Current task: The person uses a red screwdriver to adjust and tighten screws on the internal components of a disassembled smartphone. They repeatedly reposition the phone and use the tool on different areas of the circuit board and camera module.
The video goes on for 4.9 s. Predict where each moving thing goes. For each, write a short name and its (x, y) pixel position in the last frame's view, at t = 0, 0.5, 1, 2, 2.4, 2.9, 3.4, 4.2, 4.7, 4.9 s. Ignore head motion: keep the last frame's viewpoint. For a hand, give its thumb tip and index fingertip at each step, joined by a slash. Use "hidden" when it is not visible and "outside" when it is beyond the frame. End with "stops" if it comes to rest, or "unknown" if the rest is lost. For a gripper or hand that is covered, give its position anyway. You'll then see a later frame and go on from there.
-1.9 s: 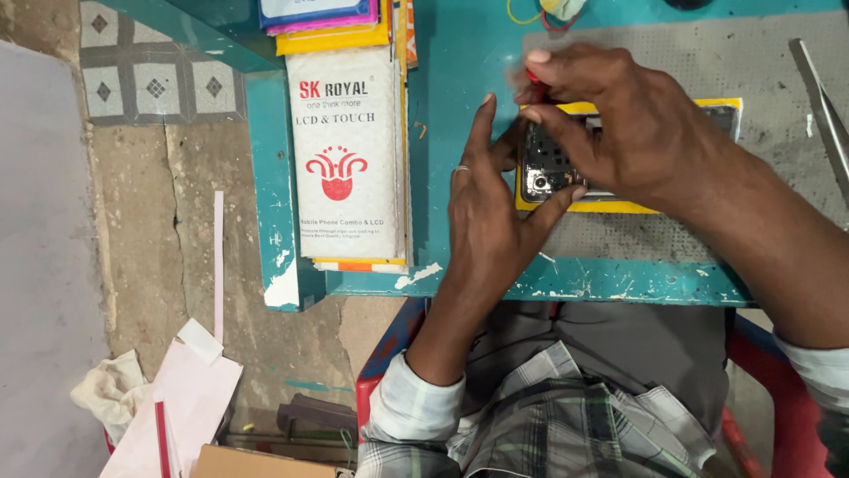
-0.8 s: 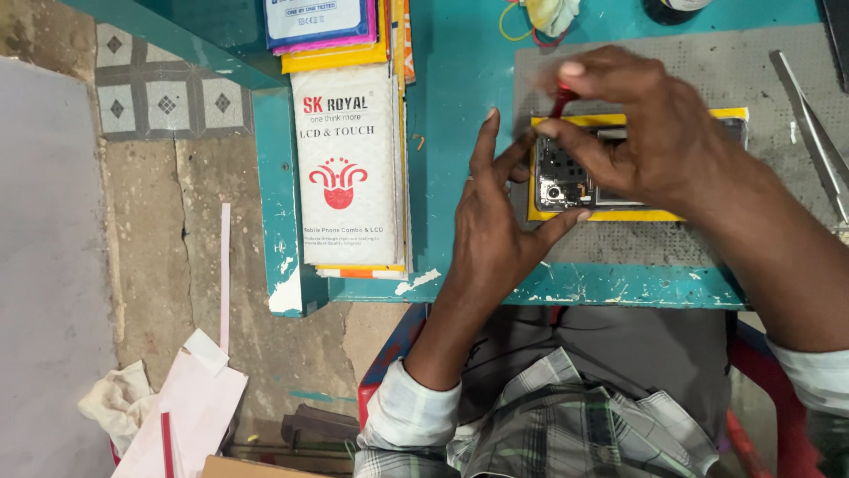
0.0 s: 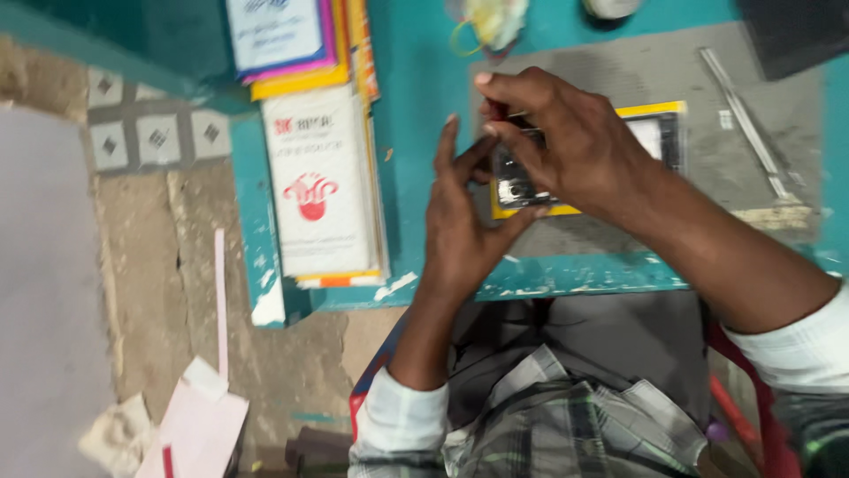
red screwdriver: (494, 109) outside (794, 94) (695, 217) (684, 220) (758, 160) (762, 208) (745, 204) (699, 194) (701, 200)
left hand: (543, 213)/(453, 121) (537, 217)/(440, 125) (537, 219)/(442, 127) (662, 280)/(635, 195) (664, 279)/(641, 193) (663, 281)/(642, 199) (661, 287)/(648, 217) stops
right hand: (505, 122)/(514, 67) (803, 31)/(813, 38) (775, 41)/(786, 59) (679, 223)/(708, 171) (672, 231)/(697, 183) (740, 191)/(772, 126) (737, 227)/(800, 180) (727, 233)/(783, 178) (696, 236)/(727, 186) (688, 234)/(722, 179)

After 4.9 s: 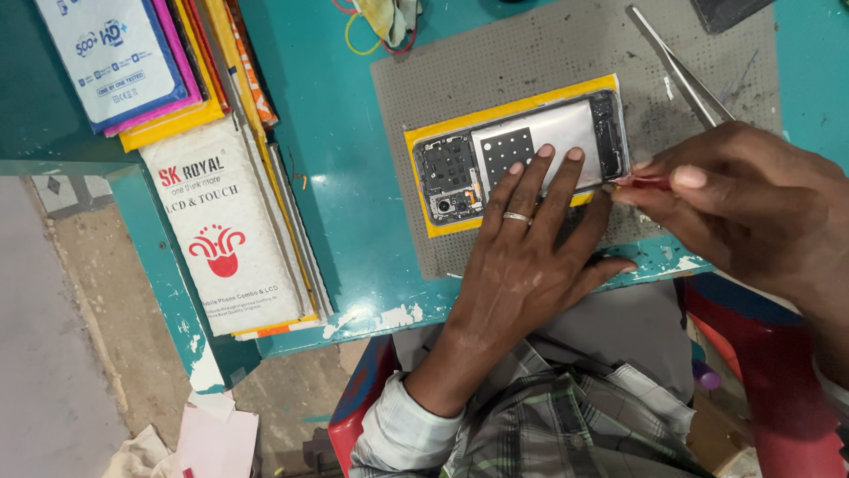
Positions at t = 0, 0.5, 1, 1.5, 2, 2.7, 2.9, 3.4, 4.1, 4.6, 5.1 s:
red screwdriver: (650, 182) (676, 169) (661, 168) (662, 179) (660, 187) (627, 191) (689, 116) outside outside outside (610, 82)
left hand: (630, 271)/(604, 197) (628, 264)/(587, 177) (626, 261)/(588, 172) (626, 262)/(588, 171) (626, 262)/(587, 172) (619, 257)/(583, 172) (617, 254)/(575, 170) (604, 243)/(564, 165) (605, 242)/(563, 166) (604, 222)/(568, 154) (593, 183)/(567, 108)
right hand: (645, 216)/(665, 162) (647, 212)/(698, 145) (651, 218)/(689, 160) (620, 215)/(679, 157) (626, 207)/(685, 167) (612, 201)/(652, 178) (652, 141)/(735, 67) outside outside outside (604, 101)/(598, 51)

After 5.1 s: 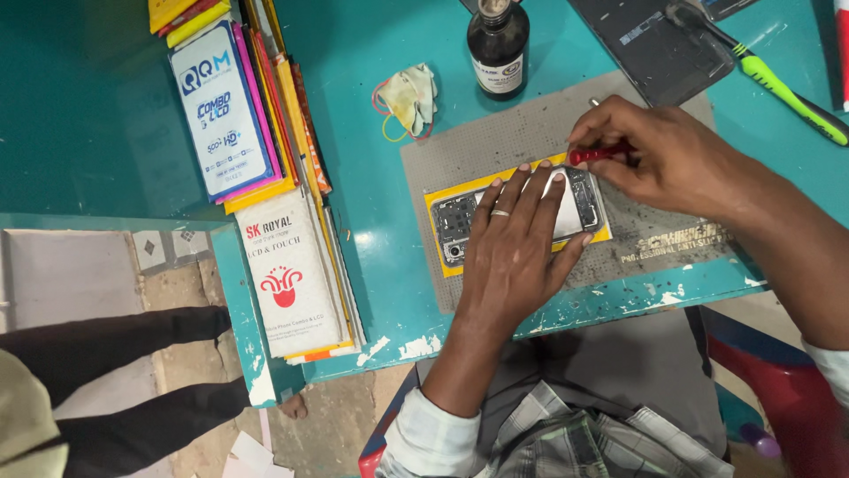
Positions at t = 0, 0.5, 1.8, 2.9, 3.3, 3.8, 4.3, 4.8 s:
red screwdriver: (594, 155) (589, 160) (626, 130) (591, 147) (573, 134) stops
left hand: (585, 236)/(557, 177) (584, 236)/(556, 177) (582, 234)/(561, 172) (584, 236)/(561, 174) (607, 276)/(569, 210) stops
right hand: (592, 170)/(581, 133) (586, 175)/(578, 137) (611, 143)/(662, 104) (598, 164)/(616, 132) (582, 161)/(597, 113) (574, 163)/(591, 112) (572, 167)/(578, 112) (574, 164)/(584, 111)

